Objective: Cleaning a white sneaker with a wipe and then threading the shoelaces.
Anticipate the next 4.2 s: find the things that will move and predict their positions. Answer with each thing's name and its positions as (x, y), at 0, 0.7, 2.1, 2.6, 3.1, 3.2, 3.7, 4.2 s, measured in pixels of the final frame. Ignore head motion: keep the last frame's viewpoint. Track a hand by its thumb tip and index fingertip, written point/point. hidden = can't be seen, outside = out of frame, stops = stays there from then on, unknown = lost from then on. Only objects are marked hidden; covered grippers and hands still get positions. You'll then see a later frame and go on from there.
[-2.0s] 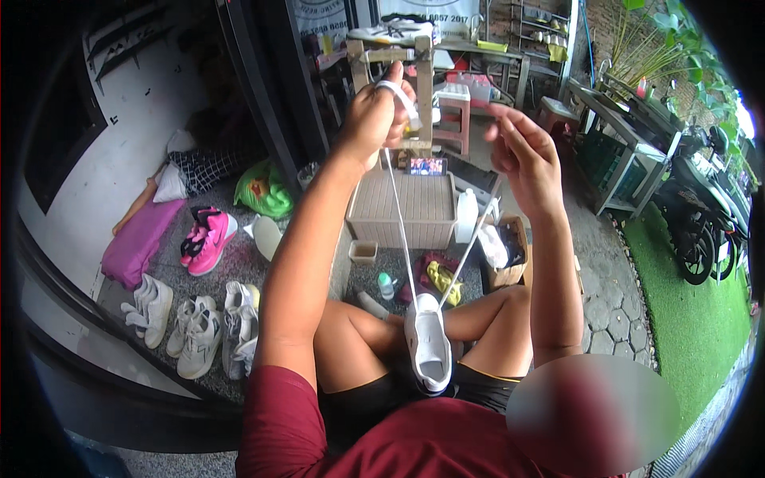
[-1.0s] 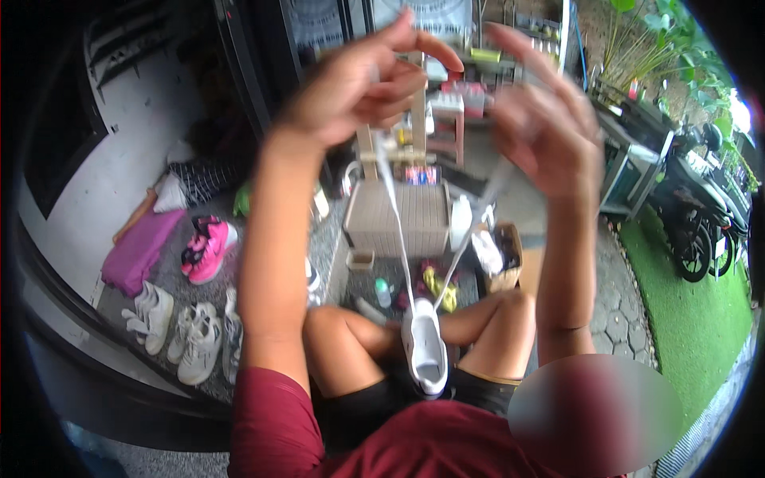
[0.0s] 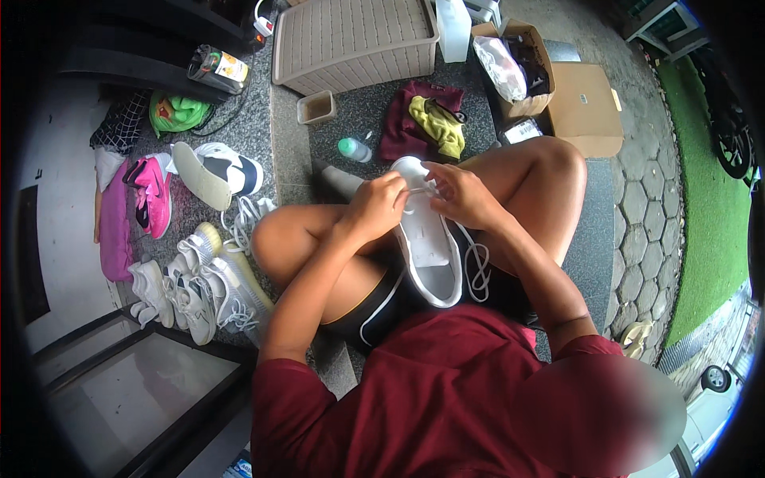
white shoelace: (466, 239) (462, 231) (406, 215) (408, 232) (436, 197) (434, 194) (431, 215) (406, 229)
left hand: (407, 193)/(402, 192) (399, 195)/(394, 188) (401, 169)/(405, 173) (403, 177)/(401, 175) (416, 221)/(403, 223) (417, 224)/(406, 226) (420, 241)/(425, 232) (407, 265)/(403, 268)
right hand: (435, 203)/(426, 163) (415, 188)/(409, 171) (422, 223)/(418, 217) (427, 249)/(423, 242) (437, 204)/(455, 208) (443, 206)/(460, 210) (434, 257)/(448, 256) (453, 258)/(462, 256)

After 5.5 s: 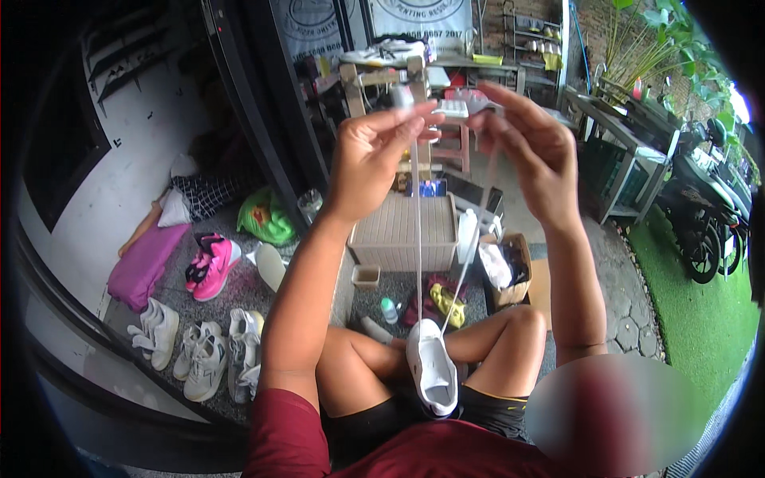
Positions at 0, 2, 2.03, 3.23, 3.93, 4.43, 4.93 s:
white shoelace: (418, 227) (446, 359) (448, 354) (438, 342) (439, 353) (441, 350) (433, 347)
left hand: (423, 124)/(433, 103) (437, 387)/(433, 384) (437, 391)/(434, 390) (426, 328)/(426, 319) (433, 358)/(430, 351) (434, 357)/(431, 350) (412, 353)/(413, 351)
right hand: (494, 123)/(484, 85) (462, 359)/(470, 367) (464, 358)/(472, 367) (511, 314)/(506, 305) (447, 336)/(447, 340) (444, 337)/(445, 341) (439, 356)/(443, 354)

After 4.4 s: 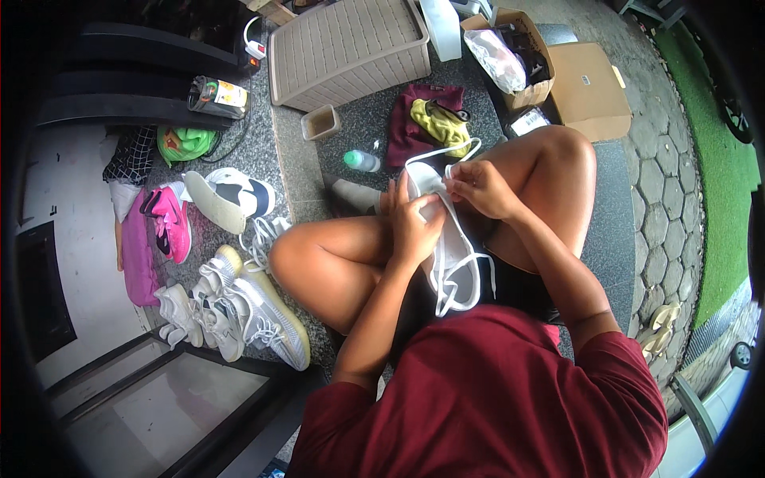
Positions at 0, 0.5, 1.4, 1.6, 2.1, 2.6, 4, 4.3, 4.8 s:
white sneaker: (445, 235) (438, 238) (430, 242) (429, 242) (433, 242) (436, 237) (430, 244) (425, 247) (321, 278)
white shoelace: (447, 203) (435, 204) (373, 241) (375, 243) (422, 201) (437, 191) (494, 209) (496, 208) (452, 221)
left hand: (442, 211)/(435, 201) (408, 222)/(409, 219) (201, 352)/(201, 353) (200, 361)/(199, 362) (390, 229)/(384, 220) (440, 202)/(436, 195) (441, 223)/(435, 221) (433, 211)/(434, 199) (407, 290)/(418, 256)
right hand: (446, 184)/(450, 188) (447, 213)/(452, 209) (451, 210)/(447, 195) (450, 213)/(446, 196) (454, 212)/(449, 193) (455, 212)/(449, 193) (609, 228)/(611, 238) (600, 219)/(610, 226) (425, 272)/(388, 241)

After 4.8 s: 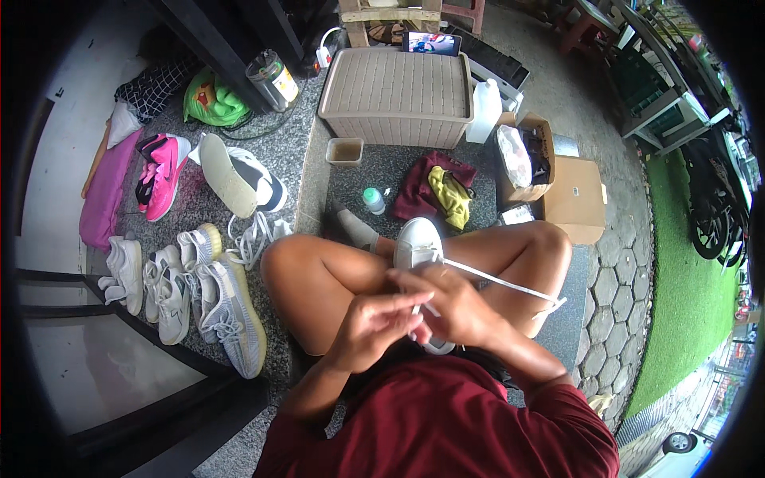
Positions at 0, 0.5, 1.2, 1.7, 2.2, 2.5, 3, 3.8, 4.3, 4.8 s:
white sneaker: (420, 259) (420, 259) (422, 283) (424, 284) (428, 284) stops
white shoelace: (466, 270) (437, 267) (420, 228) (408, 221) (415, 225) (415, 224) (430, 231) (508, 273) (510, 286) (435, 288)
left hand: (414, 318)/(429, 292) (369, 315)/(369, 289) (403, 256)/(394, 230) (410, 252)/(398, 225) (410, 254)/(399, 228) (410, 258)/(402, 231) (426, 269)/(417, 237) (420, 279)/(413, 236) (422, 252)/(412, 244) (448, 224)/(433, 223)
right hand: (425, 309)/(409, 272) (462, 231)/(474, 215) (448, 251)/(446, 246) (428, 269)/(425, 255) (426, 270)/(423, 256) (426, 269)/(423, 257) (429, 265)/(425, 255) (629, 307)/(632, 310) (444, 274)/(446, 252) (435, 316)/(447, 319)

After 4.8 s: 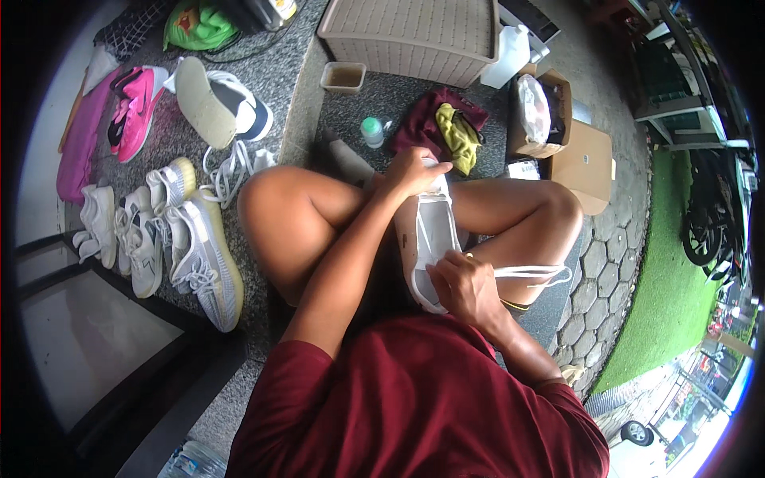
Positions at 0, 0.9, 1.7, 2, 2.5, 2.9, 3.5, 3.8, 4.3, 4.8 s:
white shoelace: (435, 239) (429, 258) (473, 205) (497, 173) (459, 199) (456, 196) (452, 192) (407, 204) (362, 222) (411, 217)
left hand: (451, 168)/(434, 165) (415, 246)/(434, 218) (402, 161)/(407, 145) (443, 152)/(447, 135) (428, 225)/(427, 210) (429, 221)/(428, 208) (430, 218)/(430, 212) (337, 201)/(338, 197) (133, 267)/(135, 263) (397, 243)/(388, 212)
right hand: (432, 270)/(445, 275) (437, 309)/(438, 307) (592, 276)/(581, 286) (627, 266)/(624, 269) (453, 206)/(447, 203) (448, 207)/(445, 205) (437, 215)/(441, 214) (440, 219)/(447, 215) (439, 218)/(443, 218) (449, 202)/(452, 194)

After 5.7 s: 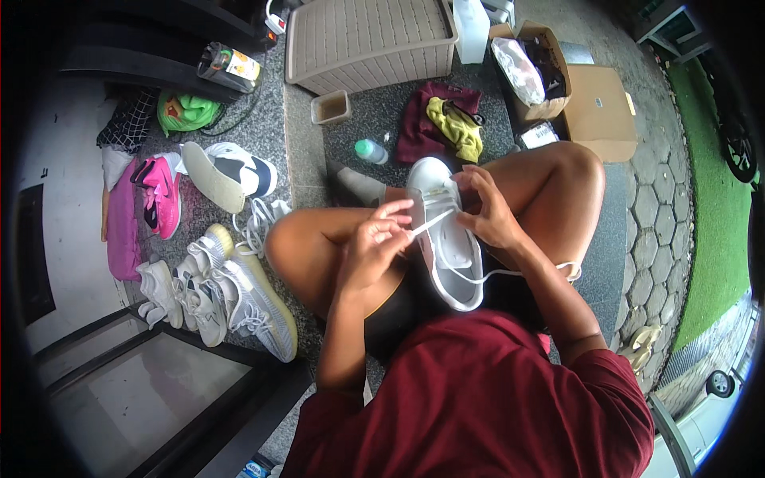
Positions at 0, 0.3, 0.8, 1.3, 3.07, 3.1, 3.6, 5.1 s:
white shoelace: (432, 222) (463, 248) (516, 199) (482, 206) (452, 188) (453, 193) (409, 175) (495, 216)
left hand: (412, 236)/(413, 243) (448, 250)/(447, 243) (463, 255)/(466, 248) (421, 238)/(435, 226) (391, 269)/(398, 250) (388, 267)/(395, 248) (425, 212)/(402, 183) (438, 247)/(429, 193)
right hand: (457, 219)/(455, 187) (458, 228)/(465, 230) (600, 161)/(603, 172) (598, 224)/(602, 211) (510, 124)/(517, 125) (508, 131)/(512, 131) (447, 225)/(441, 211) (542, 224)/(542, 222)

